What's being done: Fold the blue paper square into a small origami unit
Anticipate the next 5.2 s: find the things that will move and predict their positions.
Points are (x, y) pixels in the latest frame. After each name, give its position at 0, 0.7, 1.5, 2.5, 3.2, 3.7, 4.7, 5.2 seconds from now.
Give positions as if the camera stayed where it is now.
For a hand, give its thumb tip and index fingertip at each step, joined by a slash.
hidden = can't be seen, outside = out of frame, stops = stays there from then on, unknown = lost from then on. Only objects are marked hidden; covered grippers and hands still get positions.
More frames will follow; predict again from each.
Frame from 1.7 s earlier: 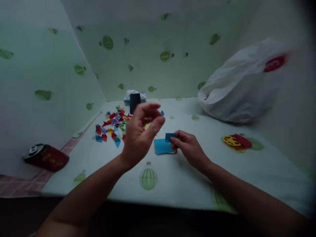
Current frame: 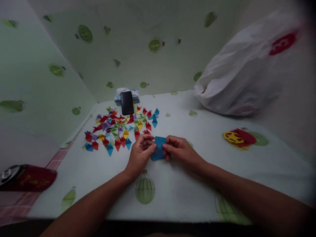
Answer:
left hand: (159, 145)/(153, 140) (158, 145)/(155, 143) (160, 146)/(158, 143) (162, 149)/(160, 142) (163, 149)/(159, 143) (160, 146)/(157, 144) stops
right hand: (161, 146)/(167, 151) (162, 146)/(163, 142) (164, 145)/(164, 145) (164, 143)/(165, 145) (163, 142)/(165, 145) (161, 147)/(162, 145) stops

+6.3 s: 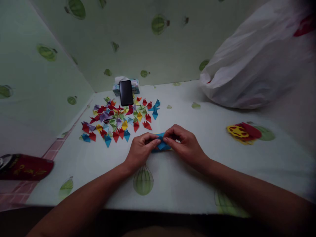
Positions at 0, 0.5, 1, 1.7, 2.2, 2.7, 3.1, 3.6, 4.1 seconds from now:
small folded blue paper: (161, 143) (162, 145) (163, 146) (161, 143) (161, 143) (162, 137) (162, 140) (161, 139) (160, 136)
left hand: (161, 140)/(161, 140) (162, 142)/(162, 144) (163, 142)/(163, 147) (161, 139)/(159, 142) (160, 139)/(158, 141) (155, 135)/(156, 129) (160, 140)/(159, 138) (158, 139)/(159, 136) (158, 138)/(157, 137)

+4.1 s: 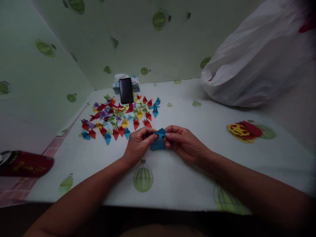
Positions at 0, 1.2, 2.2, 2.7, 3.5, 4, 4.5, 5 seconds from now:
small folded blue paper: (160, 134) (161, 137) (162, 139) (162, 138) (164, 141) (162, 139) (162, 141) (162, 135)
left hand: (158, 136)/(157, 134) (162, 137)/(157, 142) (162, 137)/(157, 144) (162, 137)/(155, 143) (164, 141)/(157, 147) (161, 137)/(158, 143) (163, 138)/(159, 141) (160, 136)/(159, 130)
right hand: (163, 134)/(165, 135) (164, 136)/(170, 144) (163, 136)/(168, 146) (164, 135)/(169, 143) (164, 131)/(169, 143) (162, 138)/(167, 147) (162, 137)/(168, 147) (164, 132)/(166, 141)

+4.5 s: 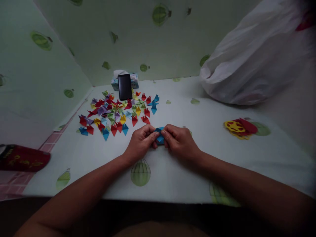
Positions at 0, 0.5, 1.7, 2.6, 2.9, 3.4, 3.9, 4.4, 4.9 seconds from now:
small folded blue paper: (160, 136) (160, 131) (159, 131) (161, 131) (160, 131) (159, 130) (161, 128) (157, 130) (160, 128)
left hand: (161, 133)/(157, 136) (159, 131)/(157, 125) (158, 131)/(155, 128) (160, 134)/(161, 128) (158, 130)/(159, 128) (159, 133)/(158, 132) (154, 128)/(157, 120) (155, 128)/(153, 126) (158, 133)/(159, 126)
right hand: (161, 133)/(166, 142) (162, 127)/(164, 136) (161, 130)/(165, 130) (163, 128)/(166, 129) (161, 129)/(164, 129) (160, 134)/(164, 135) (163, 126)/(168, 130) (161, 127)/(162, 125) (163, 130)/(165, 130)

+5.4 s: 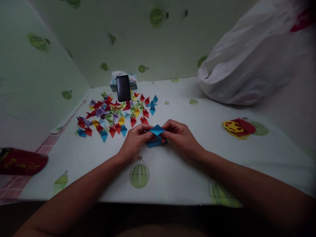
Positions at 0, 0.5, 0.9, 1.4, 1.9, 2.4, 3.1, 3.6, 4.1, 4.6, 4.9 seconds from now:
small folded blue paper: (157, 130) (158, 130) (156, 132) (158, 137) (156, 129) stops
left hand: (156, 133)/(153, 129) (156, 131)/(153, 130) (156, 132)/(149, 128) (160, 139)/(156, 140) (155, 131)/(149, 126) (155, 131)/(150, 130) (157, 132)/(150, 132) (157, 131)/(152, 131) (156, 131)/(151, 130) (157, 132)/(153, 131) (156, 131)/(154, 130)
right hand: (158, 133)/(163, 134) (157, 135)/(162, 135) (158, 134)/(161, 136) (157, 135)/(163, 140) (159, 132)/(163, 137) (159, 131)/(161, 133) (160, 131)/(162, 134) (160, 129)/(162, 134) (161, 133)/(160, 125) (160, 134)/(159, 133) (158, 134)/(157, 135)

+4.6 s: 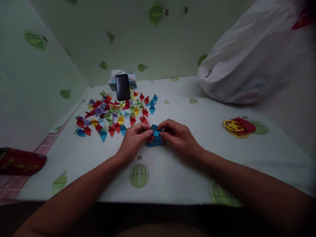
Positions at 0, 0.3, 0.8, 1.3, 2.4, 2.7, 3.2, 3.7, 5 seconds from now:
right hand: (160, 133)/(158, 132) (158, 134)/(157, 134) (158, 134)/(157, 137) (160, 132)/(161, 135) (159, 134)/(161, 138) (159, 133)/(162, 136) (159, 133)/(160, 132) (158, 134)/(161, 130) (162, 130)/(169, 129)

